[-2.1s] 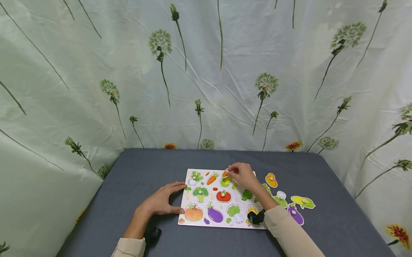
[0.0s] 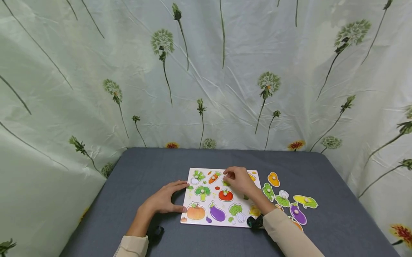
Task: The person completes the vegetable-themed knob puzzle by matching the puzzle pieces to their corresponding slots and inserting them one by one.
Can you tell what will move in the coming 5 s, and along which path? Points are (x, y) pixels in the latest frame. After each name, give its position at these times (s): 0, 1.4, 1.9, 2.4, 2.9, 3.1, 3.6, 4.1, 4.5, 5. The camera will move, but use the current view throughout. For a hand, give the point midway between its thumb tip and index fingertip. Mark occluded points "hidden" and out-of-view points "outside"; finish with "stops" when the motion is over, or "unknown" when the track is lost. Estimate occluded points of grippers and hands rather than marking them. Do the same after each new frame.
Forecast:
yellow corn puzzle piece: (306, 201) (306, 201) (306, 201) (304, 200) (303, 200) (303, 200) (304, 196) (295, 188) (286, 184) (272, 179)
right hand: (221, 178) (281, 189) (298, 196) (302, 203) (304, 203) (304, 203) (304, 198) (296, 190) (287, 186) (273, 181)

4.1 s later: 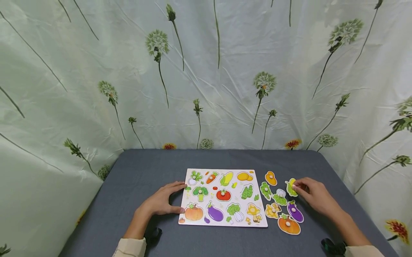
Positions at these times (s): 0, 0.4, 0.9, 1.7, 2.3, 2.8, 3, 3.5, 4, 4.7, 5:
yellow corn puzzle piece: (292, 187) (283, 183) (269, 178) (251, 176) (238, 176) (228, 179) stops
right hand: (293, 189) (284, 185) (270, 180) (251, 177) (238, 177) (228, 179) (226, 180) (225, 181) (225, 181) (224, 180) (229, 179)

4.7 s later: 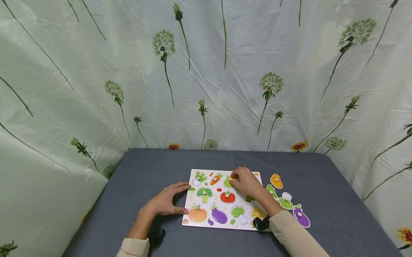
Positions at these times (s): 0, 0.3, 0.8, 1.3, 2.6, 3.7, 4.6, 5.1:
golden potato puzzle piece: (276, 181) (276, 181) (276, 181) hidden (276, 181) (278, 179) (270, 174) (261, 172)
right hand: (228, 182) (233, 180) (245, 178) (259, 177) (275, 182) (278, 182) (271, 176) (261, 174)

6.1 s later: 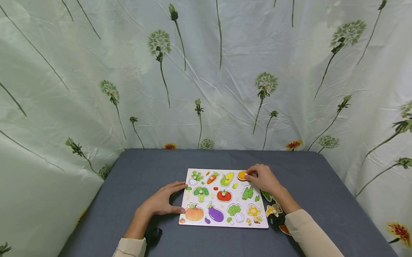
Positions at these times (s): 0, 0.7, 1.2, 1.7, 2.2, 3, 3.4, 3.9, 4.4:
green pea pods puzzle piece: (267, 195) (267, 195) (267, 195) (267, 195) (267, 195) (267, 192) (268, 190) (270, 186) (270, 184)
right hand: (244, 176) (244, 178) (251, 178) (258, 180) (264, 187) (265, 192) (267, 190) (269, 188) (270, 187)

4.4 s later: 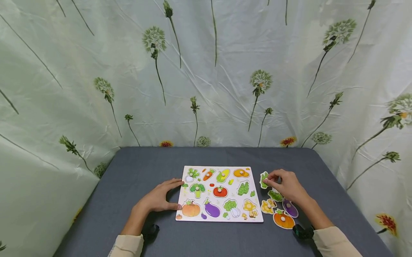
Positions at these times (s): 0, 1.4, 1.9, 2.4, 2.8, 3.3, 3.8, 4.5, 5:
green pea pods puzzle piece: (265, 180) (245, 184) (243, 186) stops
right hand: (265, 183) (245, 186) (243, 188) (242, 190) (242, 191) (242, 192) (245, 190) (261, 187) (272, 193)

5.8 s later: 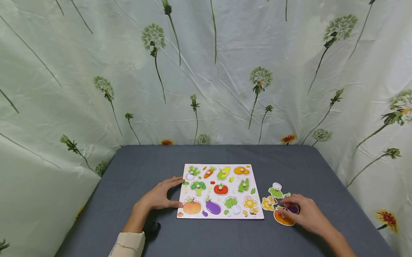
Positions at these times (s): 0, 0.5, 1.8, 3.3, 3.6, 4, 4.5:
orange pumpkin puzzle piece: (284, 216) (284, 216) (268, 194) (223, 190) (216, 191) (210, 194) (204, 197)
right hand: (279, 210) (281, 216) (267, 197) (221, 192) (214, 194) (207, 197) (201, 199)

